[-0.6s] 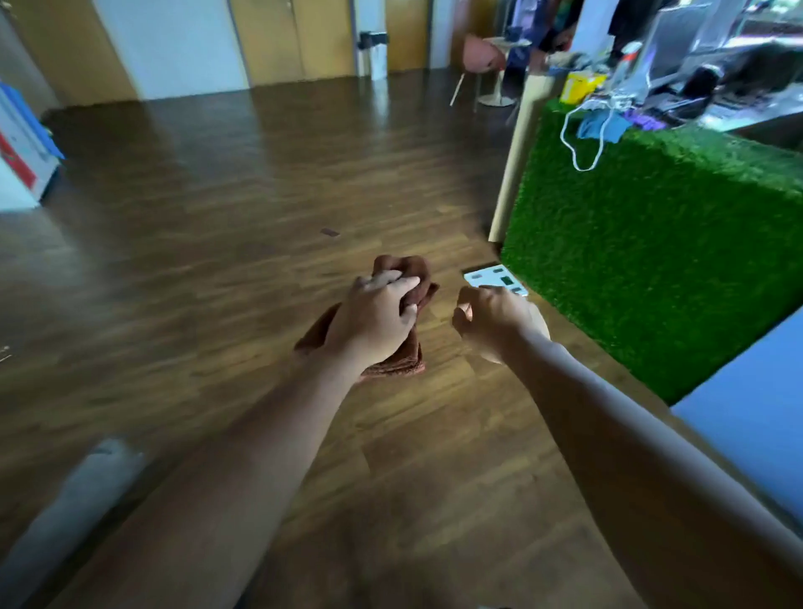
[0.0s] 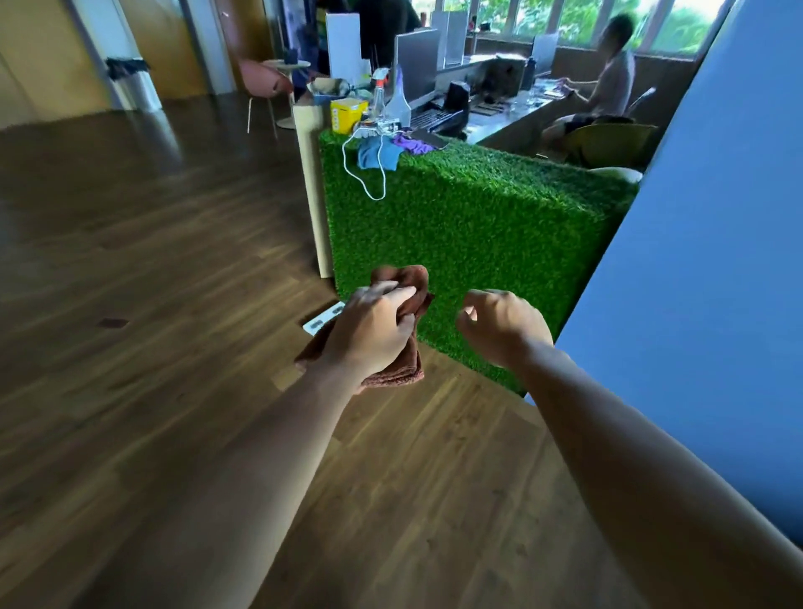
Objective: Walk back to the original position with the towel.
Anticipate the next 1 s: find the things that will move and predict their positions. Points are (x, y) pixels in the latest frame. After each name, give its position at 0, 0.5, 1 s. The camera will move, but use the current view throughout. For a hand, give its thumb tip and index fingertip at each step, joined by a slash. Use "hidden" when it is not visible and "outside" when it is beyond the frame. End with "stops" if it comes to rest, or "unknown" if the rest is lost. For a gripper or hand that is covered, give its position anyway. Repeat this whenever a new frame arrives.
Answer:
brown towel: (393, 329) (451, 225) (515, 185)
left hand: (406, 317)/(411, 288) (461, 217)/(468, 203) (527, 178)/(537, 167)
right hand: (463, 309)/(464, 312) (500, 219)/(500, 225) (559, 190)/(559, 199)

